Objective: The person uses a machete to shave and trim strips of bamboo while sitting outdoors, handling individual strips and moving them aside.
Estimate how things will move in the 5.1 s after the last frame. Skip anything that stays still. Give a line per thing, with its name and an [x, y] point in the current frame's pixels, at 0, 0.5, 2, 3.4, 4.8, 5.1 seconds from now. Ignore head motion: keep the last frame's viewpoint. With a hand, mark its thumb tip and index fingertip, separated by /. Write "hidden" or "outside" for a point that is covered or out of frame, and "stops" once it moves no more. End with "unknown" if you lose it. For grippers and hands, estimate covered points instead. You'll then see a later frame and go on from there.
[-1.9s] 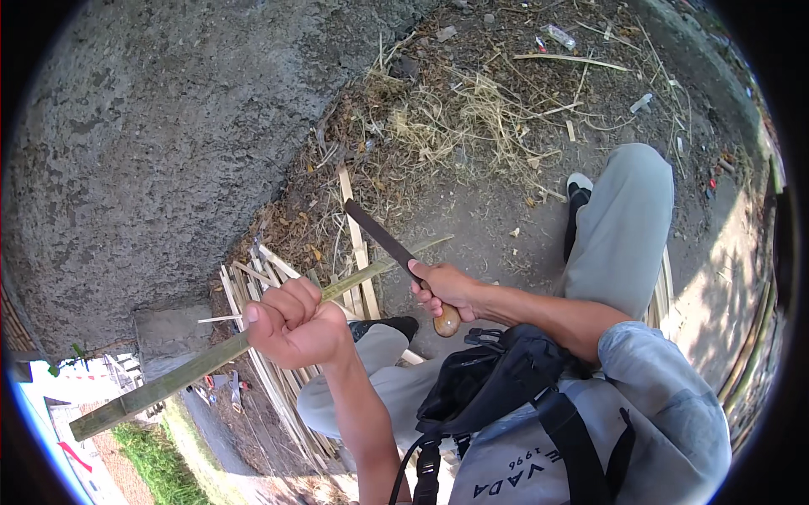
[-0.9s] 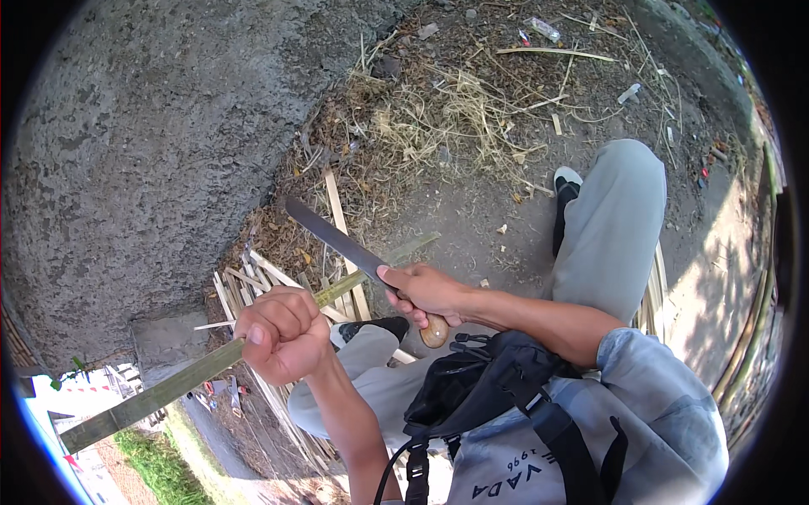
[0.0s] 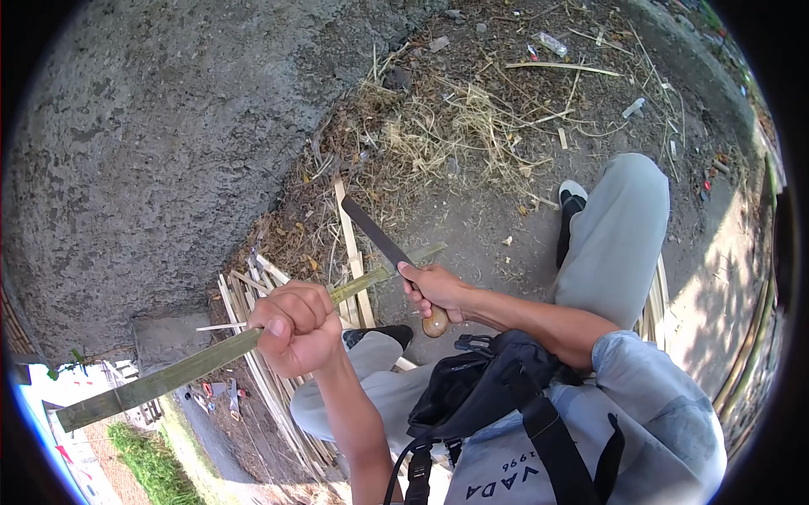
machete with wooden handle: [391, 251] [376, 258] [438, 226] [447, 223] [467, 265] [471, 260]
long green-backed bamboo strip: [316, 303] [306, 304] [289, 312] [292, 310] [290, 323] [305, 322]
left hand: [277, 319]/[286, 333] [253, 313]/[270, 330] [234, 315]/[249, 328] [236, 315]/[250, 329] [206, 339]/[234, 355] [209, 351]/[232, 365]
right hand: [400, 263]/[411, 291] [388, 277]/[405, 303] [434, 250]/[440, 253] [439, 248]/[448, 254] [469, 272]/[481, 278] [469, 261]/[484, 270]

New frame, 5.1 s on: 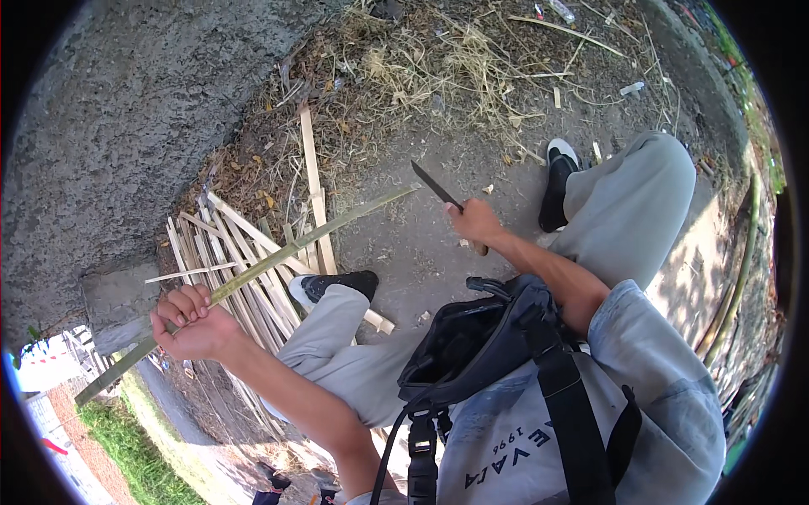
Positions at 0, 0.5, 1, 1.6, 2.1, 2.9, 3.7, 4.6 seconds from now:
machete with wooden handle: [451, 203] [450, 214] [449, 216] [425, 223] [387, 223] [439, 203] [423, 163] [383, 204]
long green-backed bamboo strip: [265, 264] [283, 275] [285, 278] [276, 279] [265, 264] [261, 256] [201, 199] [219, 218]
left hand: [151, 309]/[179, 324] [177, 327]/[193, 333] [181, 329]/[200, 337] [175, 327]/[192, 330] [171, 315]/[181, 302] [130, 296]/[117, 298] [150, 194]/[159, 187] [143, 228]/[178, 214]
right hand: [450, 204]/[464, 215] [455, 209]/[462, 234] [453, 214]/[459, 237] [435, 225]/[447, 244] [417, 241]/[420, 231] [455, 224]/[452, 211] [442, 188]/[441, 169] [401, 214]/[399, 208]

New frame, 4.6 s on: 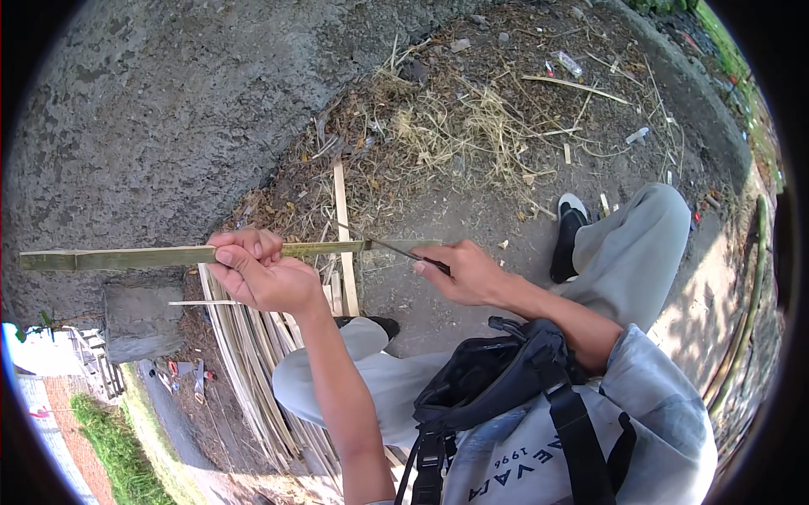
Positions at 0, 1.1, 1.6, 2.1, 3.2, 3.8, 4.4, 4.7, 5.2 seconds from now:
machete with wooden handle: [408, 254] [412, 256] [455, 258] [434, 264] [527, 115] [618, 75] [618, 89] [627, 91] [648, 100]
long green-backed bamboo strip: [276, 250] [283, 259] [282, 264] [275, 269] [404, 196] [433, 154] [452, 151] [456, 146] [463, 114]
left hand: [211, 246]/[239, 241] [208, 260]/[219, 243] [209, 268]/[215, 246] [203, 272]/[222, 264] [275, 252]/[279, 239] [327, 203]/[339, 201] [354, 194]/[366, 195] [358, 193]/[364, 183] [257, 220]/[217, 210]
right hand: [423, 263]/[422, 258] [445, 271]/[441, 267] [457, 269]/[456, 260] [451, 272]/[449, 265] [495, 155]/[502, 166] [568, 90]/[582, 105] [567, 91]/[581, 98] [576, 92]/[588, 97] [609, 90]/[609, 87]

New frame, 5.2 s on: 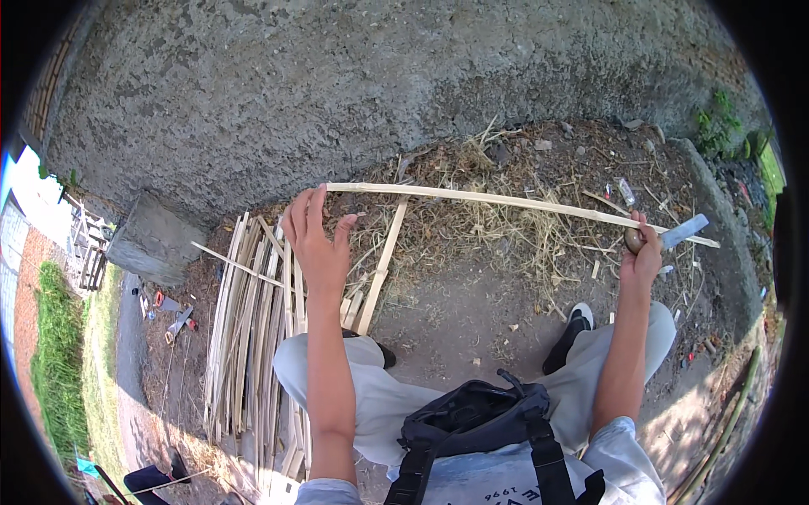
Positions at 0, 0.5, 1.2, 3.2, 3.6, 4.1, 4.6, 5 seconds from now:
machete with wooden handle: [671, 236] [672, 232] [675, 237] [660, 253] [663, 250] [651, 227] [653, 221] [652, 217]
long green-backed bamboo strip: [531, 205] [535, 217] [538, 223] [535, 215] [584, 218] [600, 225] stops
left hand: [350, 210]/[323, 186] [358, 219]/[350, 199] [360, 224]/[352, 211] [323, 211]/[320, 208] [446, 265]/[443, 264] [589, 224]/[595, 205] [567, 196]/[567, 202] [573, 231]/[584, 189]
right hand: [643, 221]/[644, 219] [644, 221]/[647, 226] [645, 227]/[650, 232] [635, 235]/[639, 233] [634, 231]/[638, 231] [612, 223]/[615, 221] stops

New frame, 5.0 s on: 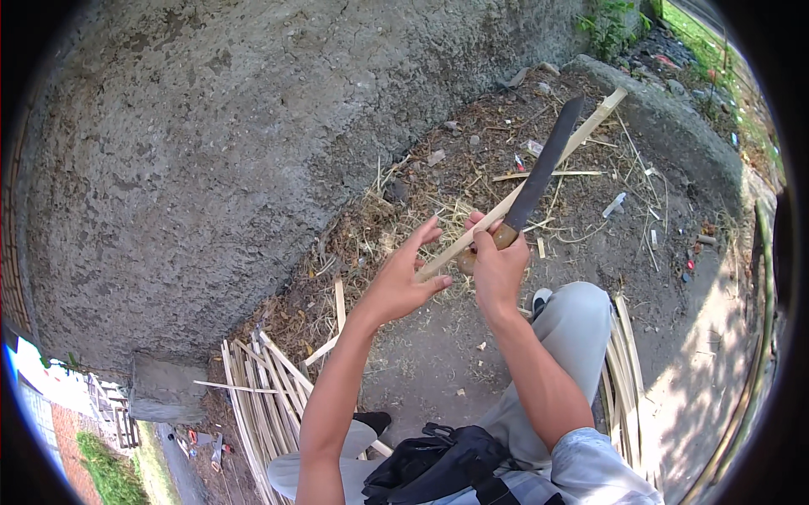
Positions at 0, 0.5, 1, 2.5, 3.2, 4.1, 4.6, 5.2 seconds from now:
machete with wooden handle: [532, 192] [501, 184] [456, 229] [466, 370] [450, 379] [436, 381] [446, 378] [460, 369]
long green-backed bamboo strip: [470, 236] [384, 235] [268, 311] [301, 414] stops
left hand: [442, 265]/[435, 215] [355, 272]/[365, 252] [301, 323]/[295, 308] [246, 405]/[263, 428] [249, 408]/[263, 430] [266, 427]/[270, 435] [266, 420]/[268, 433] [248, 411]/[263, 430]
right hand: [483, 226]/[490, 220] [464, 225]/[475, 230] [444, 250]/[456, 264] [470, 374]/[485, 375] [460, 384]/[475, 384] [454, 387]/[470, 388] [457, 382]/[472, 385] [472, 376]/[487, 378]

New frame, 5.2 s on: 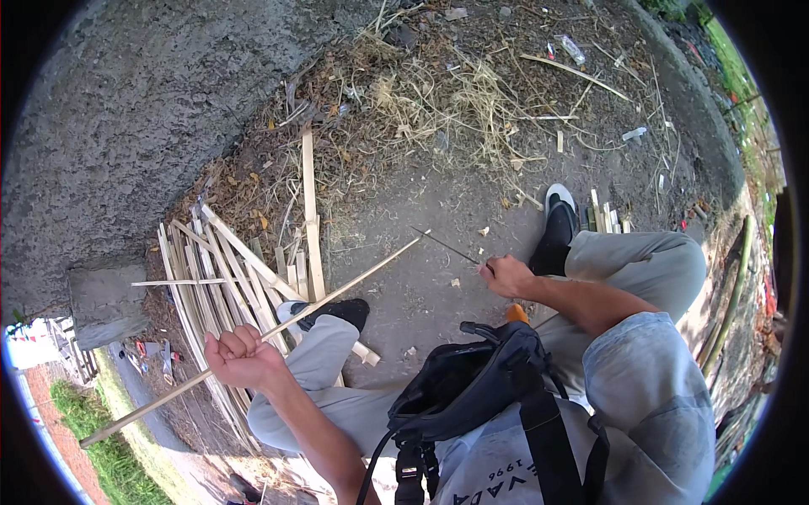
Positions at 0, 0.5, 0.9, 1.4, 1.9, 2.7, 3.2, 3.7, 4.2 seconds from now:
machete with wooden handle: [464, 255] [462, 259] [469, 257] [422, 290] [402, 292] [418, 251] [416, 257] [379, 277] [398, 252]
long green-backed bamboo strip: [281, 327] [282, 325] [283, 323] [262, 331] [245, 328] [246, 321] [247, 327] [251, 320] [245, 300]
left hand: [203, 334]/[228, 361] [201, 336]/[227, 360] [201, 338]/[225, 354] [197, 322]/[232, 347] [193, 310]/[232, 334] [196, 302]/[227, 315] [193, 312]/[227, 325] [193, 312]/[223, 328] [184, 301]/[204, 307]
right hand: [481, 267]/[492, 271] [475, 268]/[488, 273] [483, 268]/[495, 271] [426, 295]/[437, 295] [409, 298]/[418, 297] [430, 266]/[441, 269] [435, 274]/[444, 279] [414, 290]/[425, 292] [425, 268]/[441, 271]

